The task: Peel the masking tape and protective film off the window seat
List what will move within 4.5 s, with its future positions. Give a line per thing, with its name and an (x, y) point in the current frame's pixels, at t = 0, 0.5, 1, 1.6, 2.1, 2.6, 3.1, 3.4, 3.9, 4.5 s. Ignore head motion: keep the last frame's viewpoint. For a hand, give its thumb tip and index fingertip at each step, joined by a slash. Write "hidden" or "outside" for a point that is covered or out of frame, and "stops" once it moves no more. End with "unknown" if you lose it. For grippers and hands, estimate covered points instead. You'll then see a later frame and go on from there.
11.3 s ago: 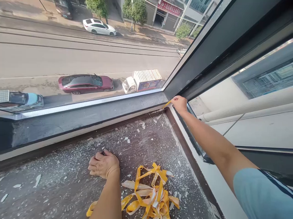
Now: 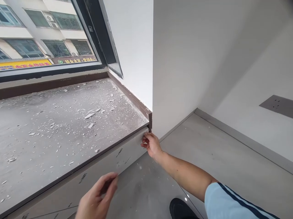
clear printed protective film: (139, 141) (141, 138) (141, 138) (141, 142) (141, 143) (142, 140) (144, 138) (144, 138) (145, 137) (146, 135)
left hand: (118, 186)/(114, 181) (143, 151)/(142, 152) (143, 153)/(143, 154) (133, 172)/(133, 169) (130, 177)/(130, 173) (134, 175)/(134, 173) (141, 147)/(140, 146) (145, 140)/(144, 140) (146, 134)/(148, 141) (146, 134)/(148, 137)

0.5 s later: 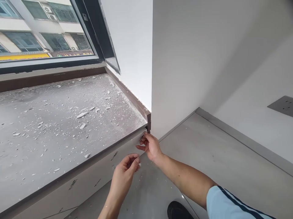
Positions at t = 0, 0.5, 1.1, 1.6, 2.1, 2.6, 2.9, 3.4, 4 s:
clear printed protective film: (138, 140) (138, 140) (139, 144) (138, 146) (139, 142) (141, 140) (142, 140) (143, 139) (144, 137)
left hand: (139, 156)/(139, 157) (139, 159)/(139, 158) (127, 181)/(128, 175) (123, 187)/(125, 180) (128, 183)/(129, 179) (137, 151)/(137, 149) (142, 144)/(141, 142) (143, 136)/(146, 144) (143, 136)/(146, 140)

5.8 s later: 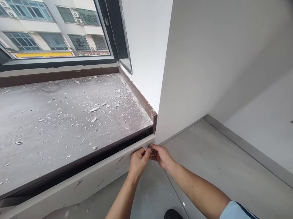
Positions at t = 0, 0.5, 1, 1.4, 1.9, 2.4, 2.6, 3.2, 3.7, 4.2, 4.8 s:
clear printed protective film: (149, 149) (143, 143) (142, 145) (143, 145) (139, 147) (137, 154) (136, 152) (138, 152) (135, 153) (134, 152) (136, 153)
light gray drawer: (86, 183) (87, 170) stops
left hand: (150, 148)/(150, 156) (146, 147)/(146, 153) (142, 144)/(144, 147) (142, 146)/(143, 153) (142, 149)/(141, 157) (139, 156)/(136, 166) (142, 157)/(142, 161) (143, 157)/(142, 163) (140, 158)/(138, 164) (140, 158)/(136, 165) (141, 159)/(142, 162)
right hand: (151, 145)/(150, 148) (148, 142)/(149, 143) (150, 141)/(149, 146) (150, 140)/(151, 145) (151, 144)/(150, 147) (146, 151)/(148, 155) (145, 157)/(148, 159) (148, 144)/(149, 148) (154, 156)/(156, 158) (155, 157)/(154, 157) (144, 150)/(146, 155)

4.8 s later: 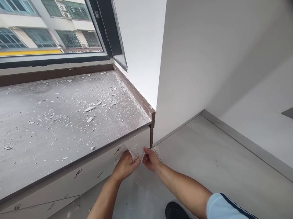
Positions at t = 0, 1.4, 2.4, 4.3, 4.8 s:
left hand: (141, 157)/(142, 160) (140, 159)/(139, 166) (138, 158)/(138, 163) stops
right hand: (144, 148)/(146, 152) (151, 146)/(151, 150) (151, 147)/(149, 149) unknown

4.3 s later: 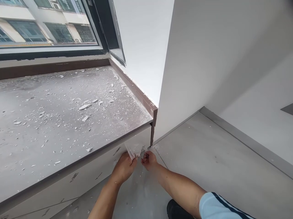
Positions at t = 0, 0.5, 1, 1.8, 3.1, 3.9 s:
clear printed protective film: (136, 151) (135, 151) (136, 152) (134, 154) (130, 152) (123, 167)
left hand: (137, 157)/(137, 163) (136, 158)/(137, 164) (136, 157)/(137, 161) (137, 165)/(134, 163) (134, 157)/(128, 160) (123, 181)/(122, 189)

